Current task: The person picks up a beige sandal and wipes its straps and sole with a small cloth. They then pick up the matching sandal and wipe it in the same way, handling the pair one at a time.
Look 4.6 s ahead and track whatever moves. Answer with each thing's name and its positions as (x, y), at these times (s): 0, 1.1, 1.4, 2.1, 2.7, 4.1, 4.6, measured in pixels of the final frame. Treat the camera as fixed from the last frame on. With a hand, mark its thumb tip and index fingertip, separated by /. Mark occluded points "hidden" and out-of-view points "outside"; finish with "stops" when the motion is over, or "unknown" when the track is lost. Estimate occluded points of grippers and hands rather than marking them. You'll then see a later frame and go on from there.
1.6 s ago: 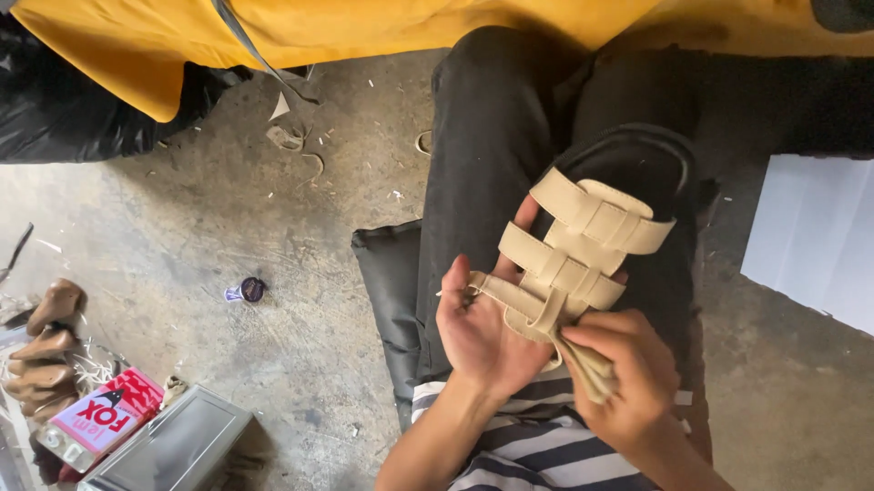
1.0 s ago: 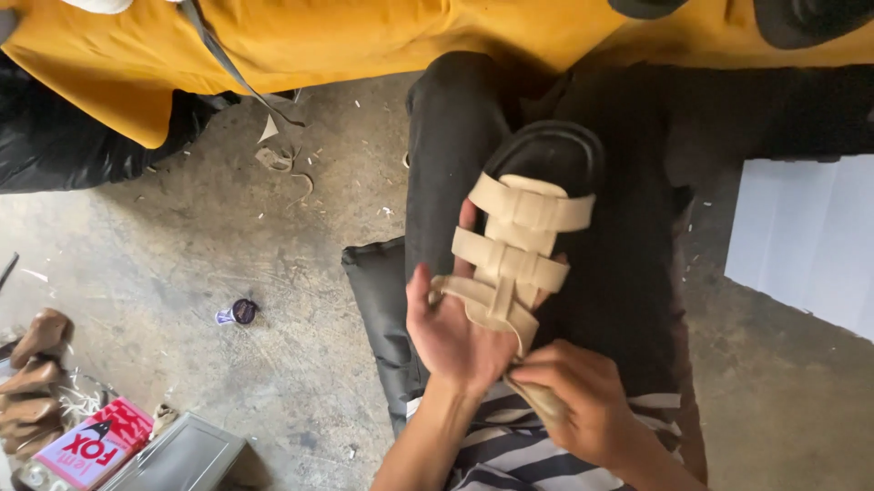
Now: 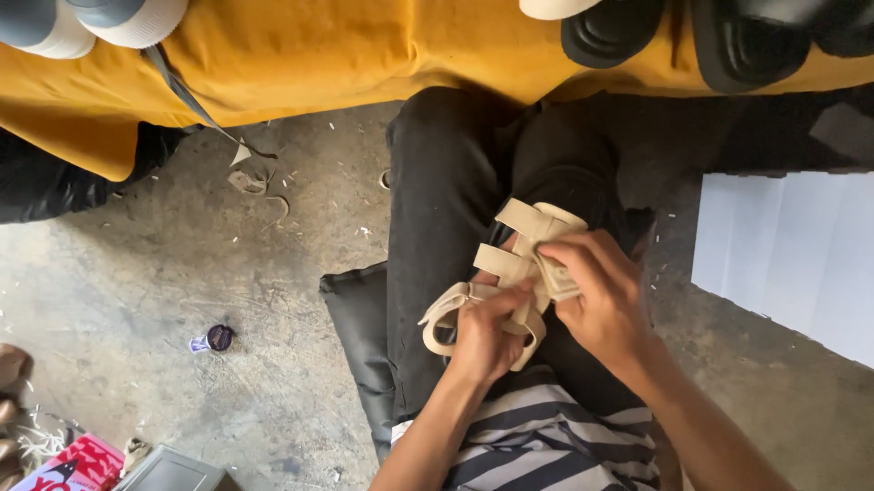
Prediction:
beige strappy sandal with black sole: (508, 270) (509, 270) (511, 269) (513, 272) (526, 273) (524, 275) (540, 285)
small folded beige cloth: (557, 274) (553, 282) (565, 273) (574, 267) (647, 240) (641, 232) (641, 220)
left hand: (533, 285)/(529, 260) (544, 256)/(535, 245) (539, 259)/(529, 248) (537, 272)/(531, 264) (518, 282)/(523, 251) (534, 309)/(533, 288) (548, 287)/(543, 261)
right hand: (558, 256)/(539, 254) (556, 259)/(538, 256) (560, 264)/(541, 257) (559, 262)/(552, 256) (611, 233)/(621, 225) (609, 222)/(615, 214) (613, 208)/(616, 208)

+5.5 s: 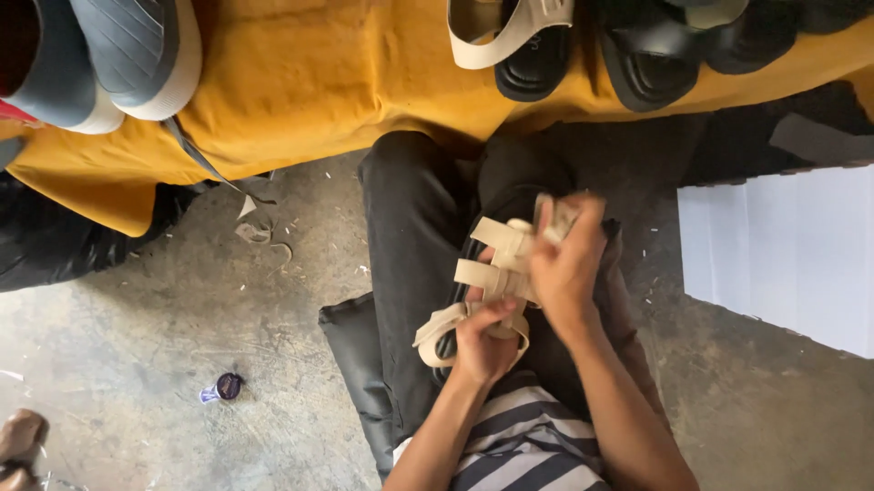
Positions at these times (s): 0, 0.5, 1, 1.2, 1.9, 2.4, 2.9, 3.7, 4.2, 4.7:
beige strappy sandal with black sole: (494, 282) (502, 290) (503, 288) (508, 287) (502, 292) (492, 282) (501, 323) (514, 331) stops
small folded beige cloth: (559, 222) (623, 244) (561, 223) (567, 214) (564, 236) (545, 193) (596, 291) (612, 280) (628, 304) (591, 296)
left hand: (513, 300)/(509, 270) (511, 307)/(508, 250) (523, 316)/(520, 293) (529, 318)/(526, 301) (528, 328)/(520, 316) (517, 298)/(511, 277) (561, 347)/(553, 278) (566, 358)/(553, 296) (559, 306)/(572, 313) (565, 318)/(574, 326)
right hand: (540, 206)/(565, 208) (599, 237)/(600, 231) (558, 228)/(560, 215) (551, 218)/(566, 209) (564, 232)/(560, 223) (531, 191)/(550, 187) (565, 293)/(569, 279) (588, 270)/(601, 267) (599, 298)/(605, 293) (563, 285)/(578, 289)

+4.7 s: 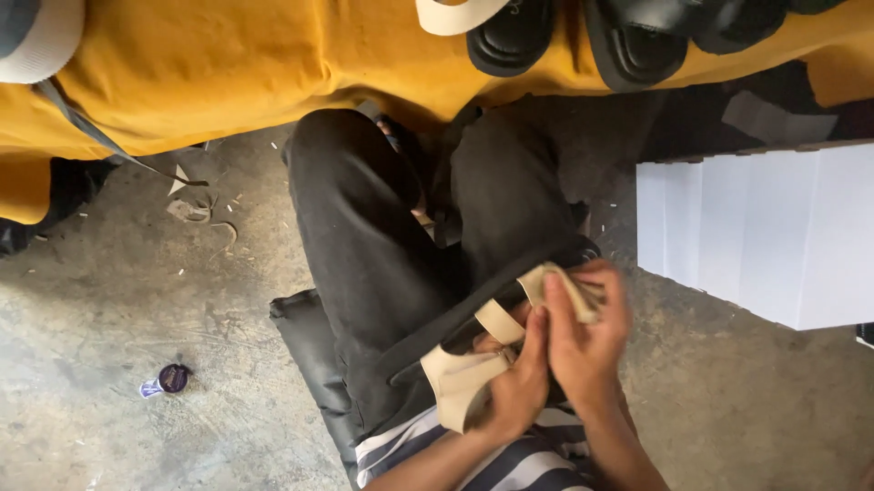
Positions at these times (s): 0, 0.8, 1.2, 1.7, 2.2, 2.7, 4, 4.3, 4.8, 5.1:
beige strappy sandal with black sole: (492, 330) (503, 336) (505, 338) (499, 328) (496, 277) (501, 261) (501, 262) (502, 269) (490, 269) (490, 287)
small folded beige cloth: (575, 293) (606, 295) (579, 318) (637, 277) (592, 277) (627, 249) (600, 207) (671, 193) (539, 253) (600, 291)
left hand: (544, 311)/(552, 318) (547, 339)/(552, 338) (553, 342)/(534, 334) (546, 313)/(549, 335) (483, 222)/(496, 248) (463, 214)/(496, 208) (462, 226)/(491, 215) (460, 234)/(495, 218) (410, 244)/(498, 221) (461, 281)/(501, 236)
right hand: (546, 282)/(561, 285) (575, 282)/(592, 290) (564, 298)/(585, 299) (614, 258)/(631, 266) (552, 266)/(569, 259) (603, 238)/(612, 236) (565, 179)/(585, 170) (636, 169)/(649, 167) (504, 263)/(507, 252) (560, 280)/(573, 275)

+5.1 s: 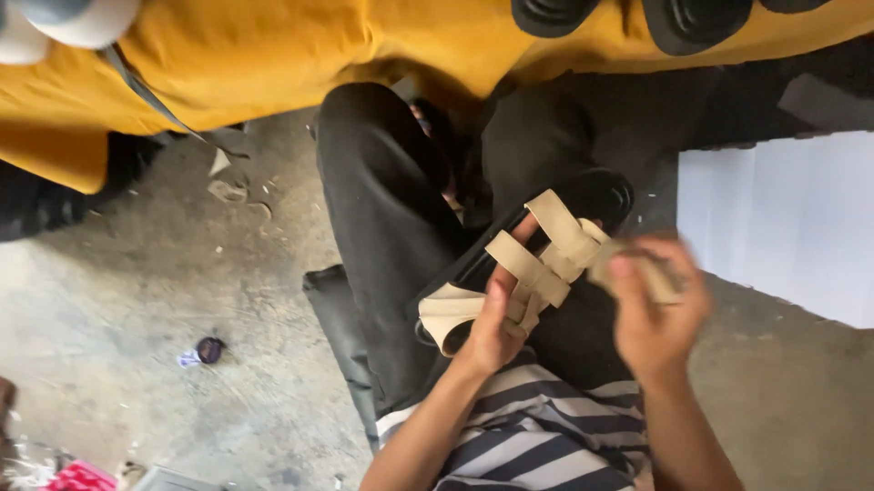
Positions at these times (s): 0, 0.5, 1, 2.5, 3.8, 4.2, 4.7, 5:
beige strappy sandal with black sole: (524, 265) (510, 254) (510, 254) (537, 282) (429, 363) (426, 359) stops
small folded beige cloth: (642, 273) (537, 266) (536, 258) (636, 282) (505, 341) (499, 329) stops
left hand: (496, 255)/(538, 214) (482, 268)/(541, 214) (485, 270)/(543, 216) (603, 350)/(580, 264) (413, 393)/(422, 371) (403, 388)/(409, 368) (397, 373)/(419, 390) (400, 380)/(424, 365)
right hand: (598, 260)/(613, 255) (508, 246)/(519, 247) (505, 236)/(517, 234) (596, 274)/(607, 260) (492, 335)/(497, 317) (486, 326)/(487, 310) stops

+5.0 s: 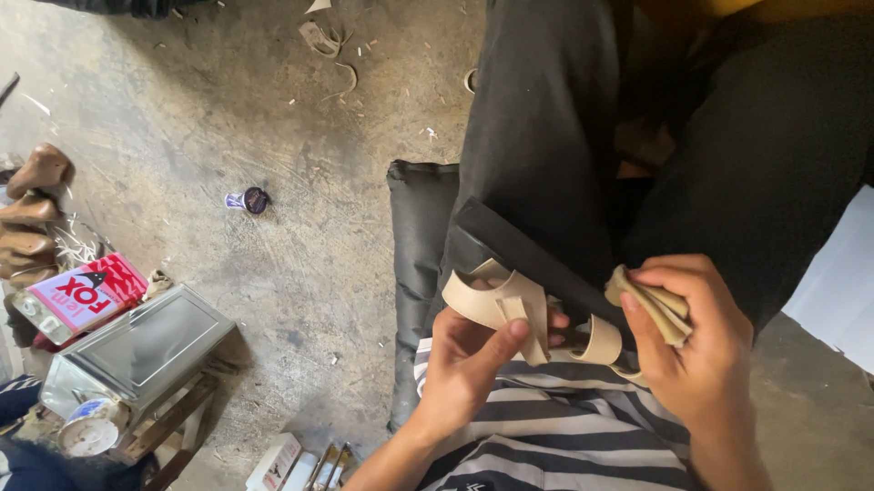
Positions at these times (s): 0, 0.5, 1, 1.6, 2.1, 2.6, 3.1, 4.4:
beige strappy sandal with black sole: (542, 300) (515, 296) (590, 299) (757, 304) (762, 348) (769, 382) (693, 283) (733, 275)
small folded beige cloth: (651, 304) (578, 326) (817, 252) outside outside outside outside outside
left hand: (524, 321)/(546, 312) (516, 331)/(516, 326) (604, 373)/(618, 369) (795, 403)/outside (805, 481)/(868, 464) outside/(832, 412) (711, 365)/(695, 312) (734, 474)/(729, 380)
right hand: (629, 296)/(641, 280) (560, 322)/(550, 297) (782, 260)/(806, 219) outside outside outside outside/(856, 369) outside

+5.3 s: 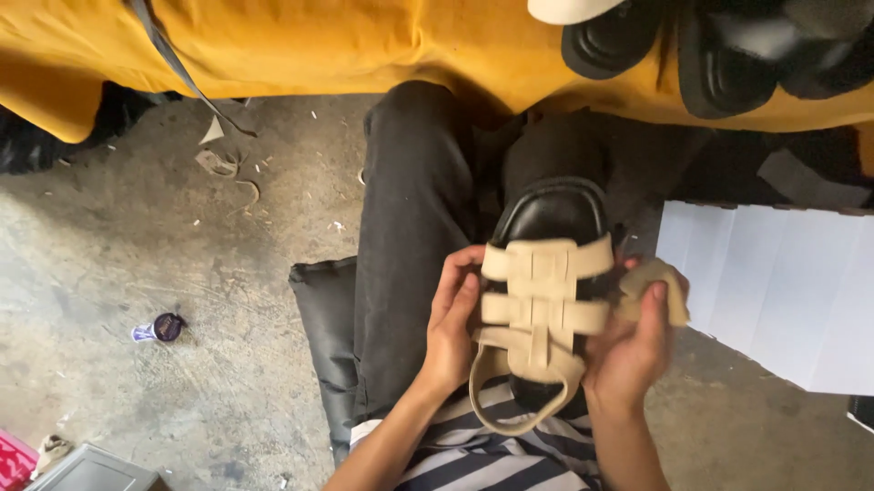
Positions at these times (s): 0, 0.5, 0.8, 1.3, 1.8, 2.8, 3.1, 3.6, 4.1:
beige strappy sandal with black sole: (542, 300) (485, 331) (481, 295) (499, 281) (505, 287) (506, 280) (511, 271) (514, 279) (518, 280)
small folded beige cloth: (655, 289) (588, 293) (605, 220) (517, 175) (528, 189) (556, 188) (571, 196) (589, 214) (562, 197)
left hand: (471, 275)/(490, 250) (423, 255)/(472, 258) (426, 209)/(509, 213) (460, 189)/(502, 199) (469, 193)/(512, 201) (490, 178)/(534, 191) (509, 170)/(552, 206) (517, 174)/(550, 194) (514, 173)/(548, 195)
right hand: (657, 283)/(651, 268) (571, 289)/(569, 272) (581, 215)/(594, 202) (502, 177)/(512, 165) (510, 192)/(520, 177) (562, 197)/(545, 180) (549, 190)/(548, 174) (559, 205)/(564, 186) (552, 182)/(548, 178)

